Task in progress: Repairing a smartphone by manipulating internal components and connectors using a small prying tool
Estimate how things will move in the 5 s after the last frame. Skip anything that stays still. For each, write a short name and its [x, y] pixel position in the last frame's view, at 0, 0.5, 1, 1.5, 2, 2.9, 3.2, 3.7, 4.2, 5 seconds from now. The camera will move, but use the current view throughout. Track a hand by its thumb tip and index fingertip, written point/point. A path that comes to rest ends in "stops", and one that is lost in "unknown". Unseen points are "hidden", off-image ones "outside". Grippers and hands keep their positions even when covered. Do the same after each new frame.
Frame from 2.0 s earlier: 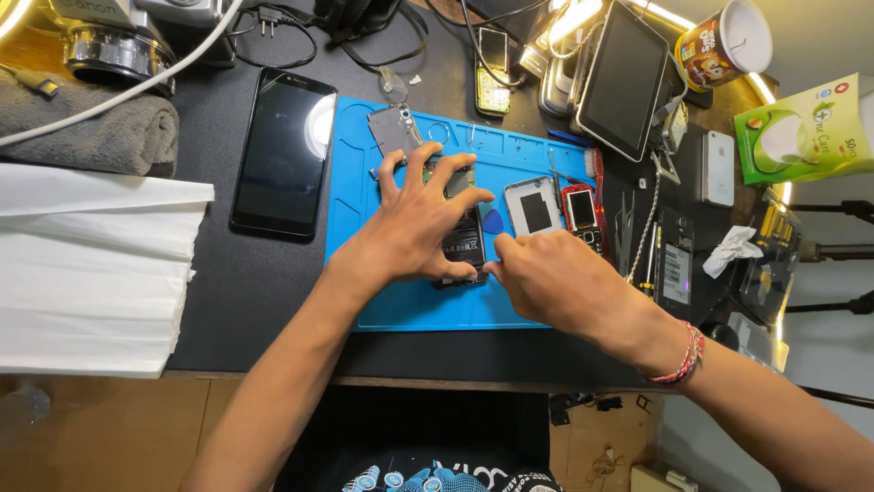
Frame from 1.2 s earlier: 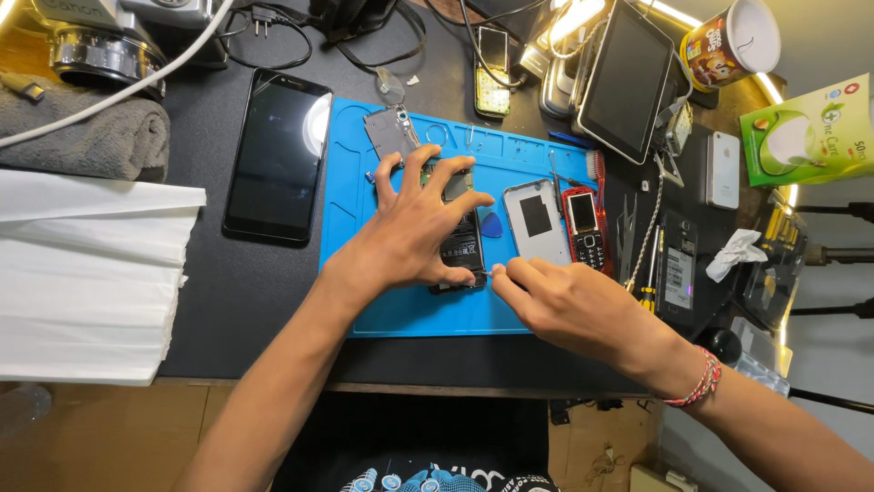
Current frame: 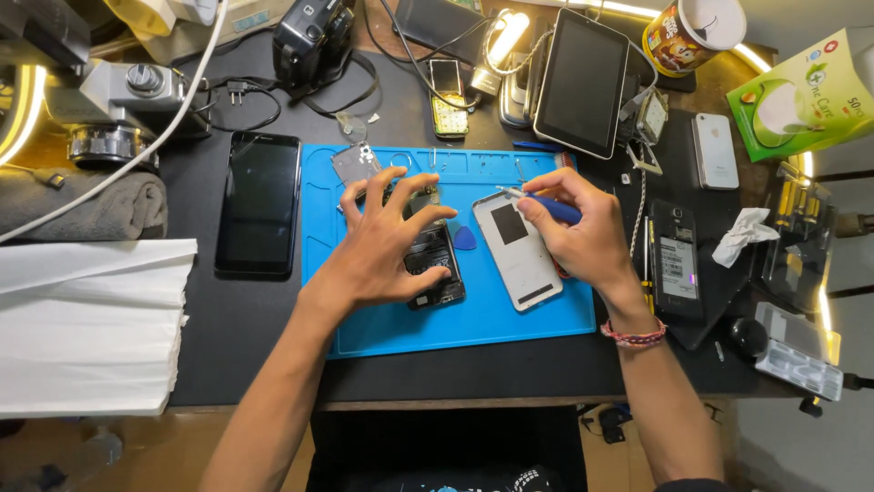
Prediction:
blue-handled pry tool with metal tip: [542, 204] [549, 192] [538, 182] [516, 209] [504, 216] [502, 217] [503, 218] [503, 222] [516, 235] [501, 256]
left hand: [444, 274]/[448, 219] [457, 231]/[463, 210] [447, 217]/[457, 205] [461, 210]/[459, 199] [452, 200]/[454, 200] [458, 204]/[458, 204] [460, 206]/[456, 206] [463, 213]/[459, 209] [468, 239]/[468, 235] [456, 261]/[459, 258]
right hand: [520, 202]/[524, 189] [540, 188]/[544, 181] [527, 178]/[532, 174] [505, 212]/[505, 197] [490, 225]/[492, 209] [491, 225]/[491, 210] [493, 227]/[490, 212] [493, 228]/[489, 213] [501, 242]/[495, 229] [490, 265]/[481, 250]

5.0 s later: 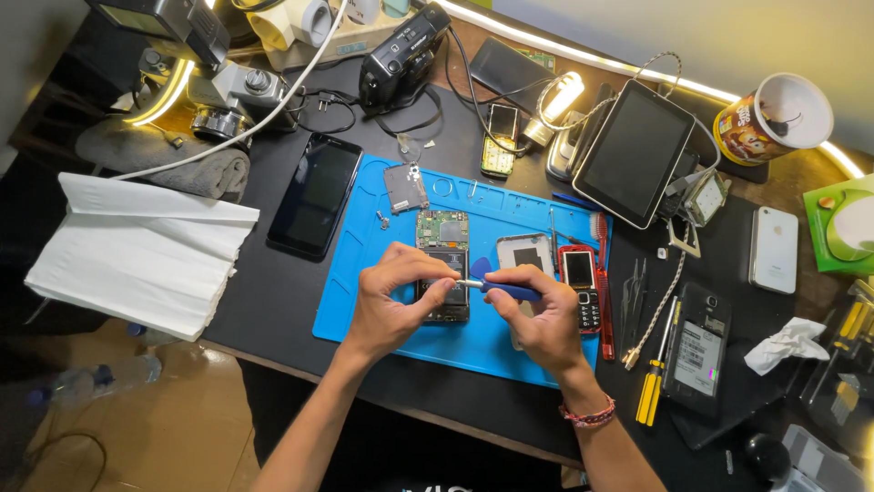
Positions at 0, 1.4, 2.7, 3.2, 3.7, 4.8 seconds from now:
blue-handled pry tool with metal tip: [498, 287] [478, 296] stops
left hand: [454, 280]/[458, 278] [434, 289]/[430, 284] stops
right hand: [487, 293]/[485, 278] [471, 298]/[469, 287] stops

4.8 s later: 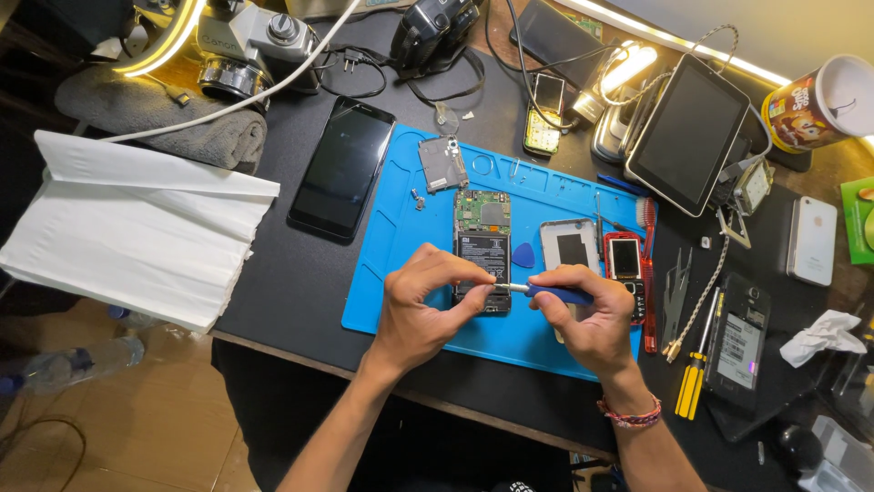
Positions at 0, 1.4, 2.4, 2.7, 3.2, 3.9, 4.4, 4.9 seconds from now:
blue-handled pry tool with metal tip: [544, 290] [532, 287] [536, 289] [538, 289] [539, 294] [540, 290] [520, 308] [515, 310]
left hand: [490, 282]/[492, 282] [483, 284]/[484, 280] [487, 284]/[486, 283] [487, 286]/[487, 285] [487, 290]/[487, 289] [449, 265]/[461, 258] [446, 284]/[450, 244] [454, 297]/[453, 253]
right hand: [537, 291]/[532, 282] [526, 286]/[522, 274] [528, 288]/[527, 277] [530, 289]/[528, 279] [532, 292]/[527, 284] [529, 291]/[527, 281] [513, 310]/[502, 300] [509, 317]/[506, 309]

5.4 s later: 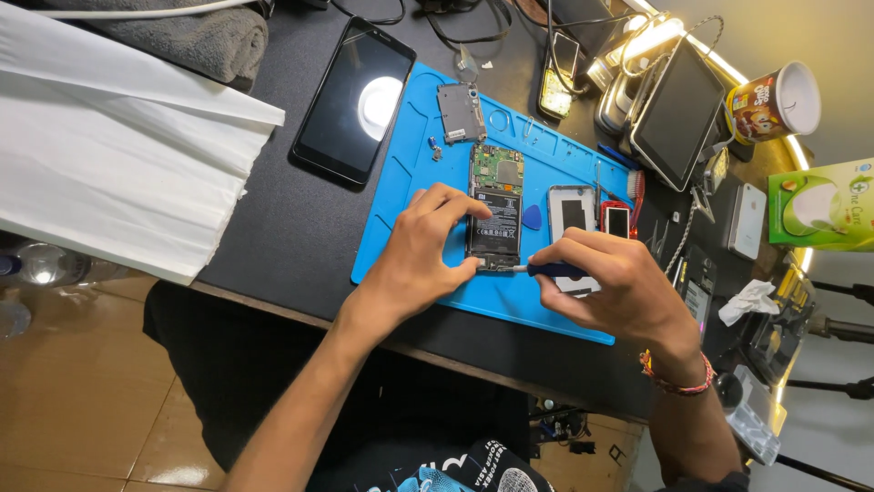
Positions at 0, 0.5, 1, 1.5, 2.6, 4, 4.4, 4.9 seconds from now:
blue-handled pry tool with metal tip: [546, 269] [545, 265] [526, 266] [519, 263] [509, 264] hidden hidden hidden
left hand: [472, 261]/[490, 213] [445, 228]/[487, 211] [422, 214]/[462, 174] [423, 212]/[465, 181] [424, 211]/[464, 185] [414, 220]/[462, 192] stops
right hand: [538, 275]/[535, 270] [533, 271]/[528, 262] [510, 269]/[504, 262] [508, 268]/[499, 261] [501, 269]/[497, 260] [507, 269]/[493, 272] [503, 271]/[493, 275] [507, 260]/[499, 271]

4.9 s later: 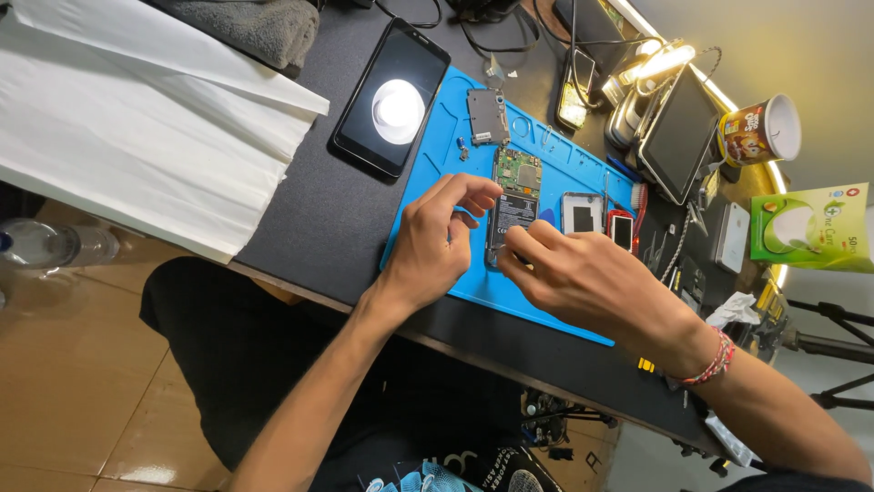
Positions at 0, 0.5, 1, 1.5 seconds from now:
right hand: [535, 256]/[527, 266] [518, 262]/[528, 264] [513, 261]/[511, 261] [546, 263]/[522, 263]

